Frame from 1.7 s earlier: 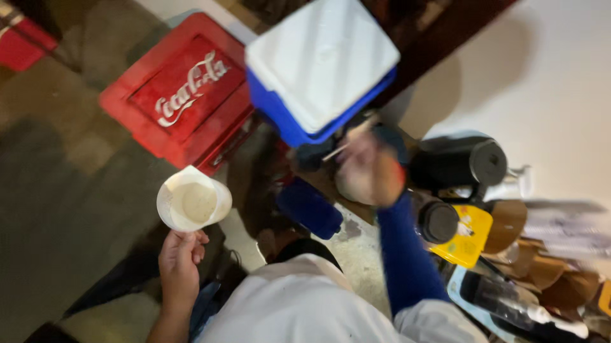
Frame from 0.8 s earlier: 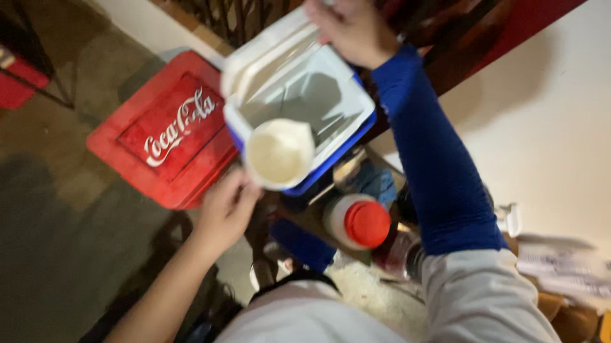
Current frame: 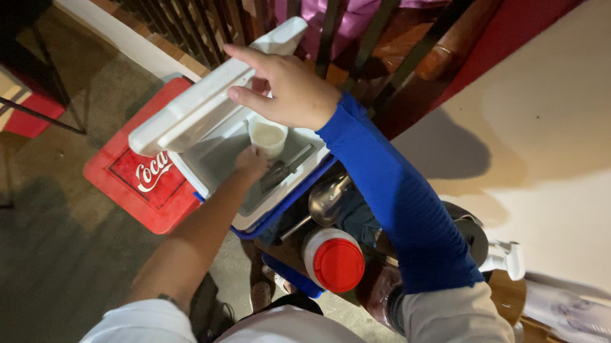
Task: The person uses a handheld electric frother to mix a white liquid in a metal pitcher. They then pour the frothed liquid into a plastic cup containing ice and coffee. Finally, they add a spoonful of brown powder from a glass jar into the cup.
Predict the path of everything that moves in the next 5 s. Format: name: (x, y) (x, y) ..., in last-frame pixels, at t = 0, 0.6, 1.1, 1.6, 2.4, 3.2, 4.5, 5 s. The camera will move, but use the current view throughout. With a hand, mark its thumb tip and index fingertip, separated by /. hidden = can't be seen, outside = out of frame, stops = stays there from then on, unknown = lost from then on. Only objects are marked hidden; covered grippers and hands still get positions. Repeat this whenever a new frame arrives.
white cooler lid: (216, 91) (242, 127) (312, 151) hidden hidden hidden hidden hidden
left hand: (265, 148)/(265, 153) (273, 169)/(270, 166) (210, 312)/(203, 300) outside outside outside outside outside
right hand: (232, 97)/(224, 43) (272, 135)/(262, 99) (314, 163)/(319, 142) (146, 269)/(126, 249) unknown

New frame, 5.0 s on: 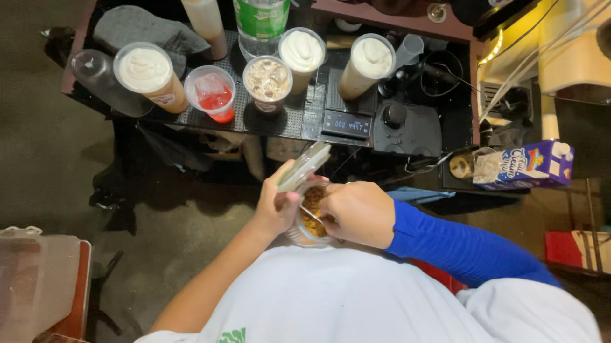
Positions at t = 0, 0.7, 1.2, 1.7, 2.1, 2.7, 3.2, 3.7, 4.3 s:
clip-top glass jar of brown powder: (313, 214) (336, 164) (342, 90) (349, 93) (334, 96) (335, 105) (333, 106) (345, 98) (345, 93)
small white plastic spoon: (311, 215) (340, 147) (361, 98) (365, 83) (384, 56) (379, 54) (384, 54) (364, 73) (359, 94)
left hand: (294, 199)/(314, 167) (331, 117)/(340, 123) (352, 24)/(347, 49) (345, 27)/(350, 44) (323, 33)/(328, 53) (323, 45)/(329, 61) (323, 49)/(327, 67) (344, 36)/(350, 47) (349, 30)/(349, 54)
right hand: (325, 226)/(334, 220) (357, 160)/(355, 150) (368, 94)/(374, 97) (374, 78)/(374, 87) (399, 53)/(398, 59) (394, 61)/(396, 56) (396, 68)/(398, 61) (389, 85)/(386, 70) (363, 90)/(364, 96)

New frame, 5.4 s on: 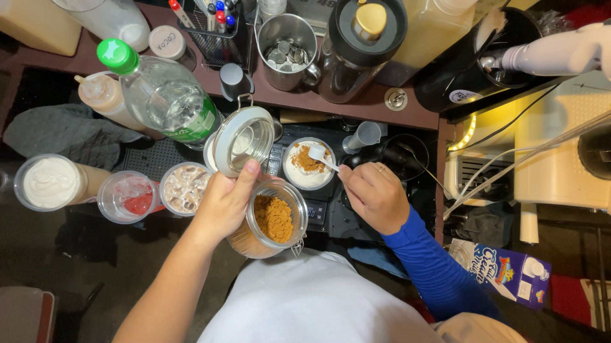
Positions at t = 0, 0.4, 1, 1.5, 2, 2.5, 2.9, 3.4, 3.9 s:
small white plastic spoon: (327, 160) (327, 161) (303, 193) (280, 223) (300, 204) (334, 158) (328, 159) (328, 157) (328, 162)
left hand: (253, 161)/(270, 172) (250, 163)/(267, 173) (271, 170)/(287, 167) (274, 160)/(284, 169) (273, 157)/(289, 165) (262, 160)/(277, 165) (263, 159)/(278, 164) (259, 160)/(274, 166) (255, 161)/(270, 168)
right hand: (342, 177)/(342, 171) (344, 179)/(342, 172) (285, 225)/(278, 217) (295, 232)/(294, 227) (320, 196)/(319, 199) (353, 160)/(353, 158) (347, 171)/(348, 164) (343, 173)/(342, 163) (347, 178)/(348, 169)

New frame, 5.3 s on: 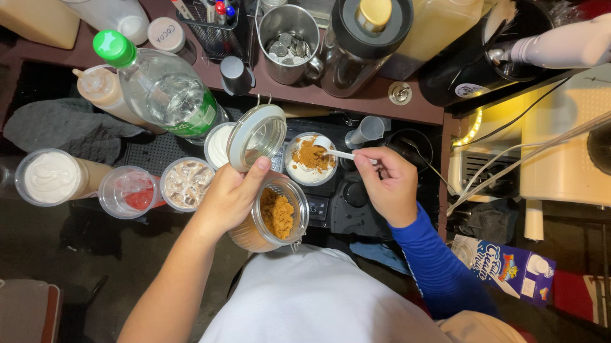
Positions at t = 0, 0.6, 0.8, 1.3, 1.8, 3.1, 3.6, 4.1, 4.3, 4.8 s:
clip-top glass jar of brown powder: (271, 213) (271, 214) (271, 214) (273, 215) (275, 216) (268, 212) (266, 219) (310, 293) (322, 322) (352, 317)
small white plastic spoon: (337, 152) (331, 151) (329, 153) (288, 202) (288, 217) (331, 153) (335, 179) (307, 300) (322, 320) hidden
left hand: (265, 159)/(279, 163) (265, 159)/(278, 166) (265, 159)/(278, 165) (271, 159)/(284, 170) (277, 164)/(287, 172) (260, 157)/(275, 162) (244, 166)/(262, 164) (277, 252)/(296, 228) (285, 323)/(312, 236) outside/(357, 279)
right hand: (357, 159)/(357, 152) (350, 165)/(350, 157) (348, 171)/(346, 161) (317, 213)/(309, 202) (298, 215)/(297, 213) (347, 171)/(345, 161) (355, 197)/(354, 191) outside/(338, 264) outside/(333, 280) (356, 341)/(365, 292)

